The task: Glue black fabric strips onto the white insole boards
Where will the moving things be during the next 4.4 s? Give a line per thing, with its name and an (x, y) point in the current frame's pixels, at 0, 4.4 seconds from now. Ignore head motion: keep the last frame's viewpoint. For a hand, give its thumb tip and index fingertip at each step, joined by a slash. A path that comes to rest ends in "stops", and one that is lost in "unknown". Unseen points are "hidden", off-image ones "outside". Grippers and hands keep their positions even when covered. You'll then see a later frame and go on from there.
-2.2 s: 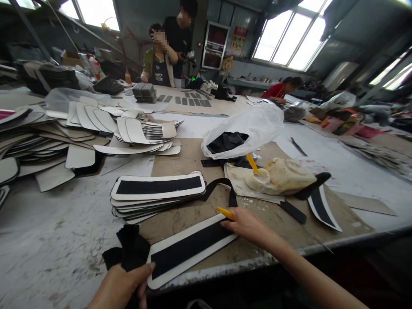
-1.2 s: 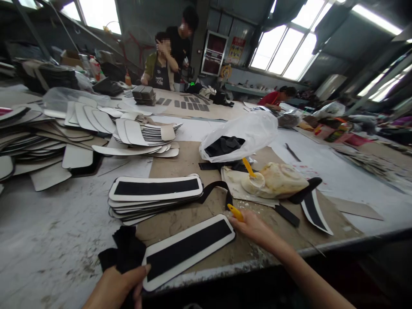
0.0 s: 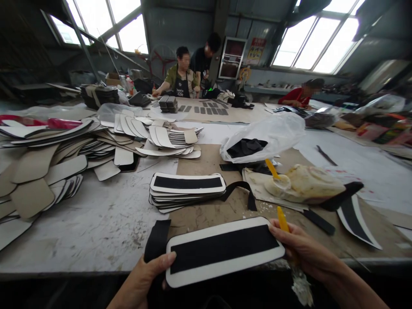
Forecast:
yellow glue brush: (290, 251) (280, 176)
bunch of black fabric strips: (156, 246) (112, 204)
left hand: (176, 251)/(179, 254) (163, 186)/(155, 170)
right hand: (269, 227)/(273, 235) (199, 193)/(193, 175)

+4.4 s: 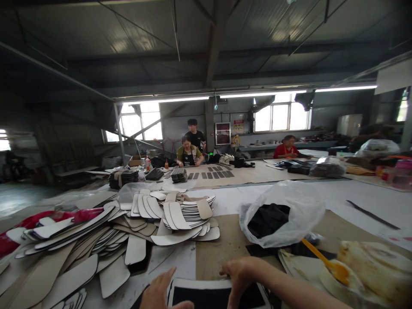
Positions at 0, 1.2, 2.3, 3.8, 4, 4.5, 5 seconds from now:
stack of insole boards with black strips: (216, 297) outside outside outside stops
left hand: (187, 305)/(173, 269) outside/(159, 303) outside/(196, 288) outside/(196, 293) stops
right hand: outside/(220, 273) outside/(218, 293) outside outside outside outside outside

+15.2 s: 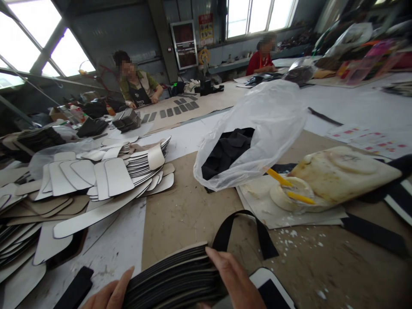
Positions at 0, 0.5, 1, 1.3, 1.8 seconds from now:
stack of insole boards with black strips: hidden (155, 298) outside outside outside

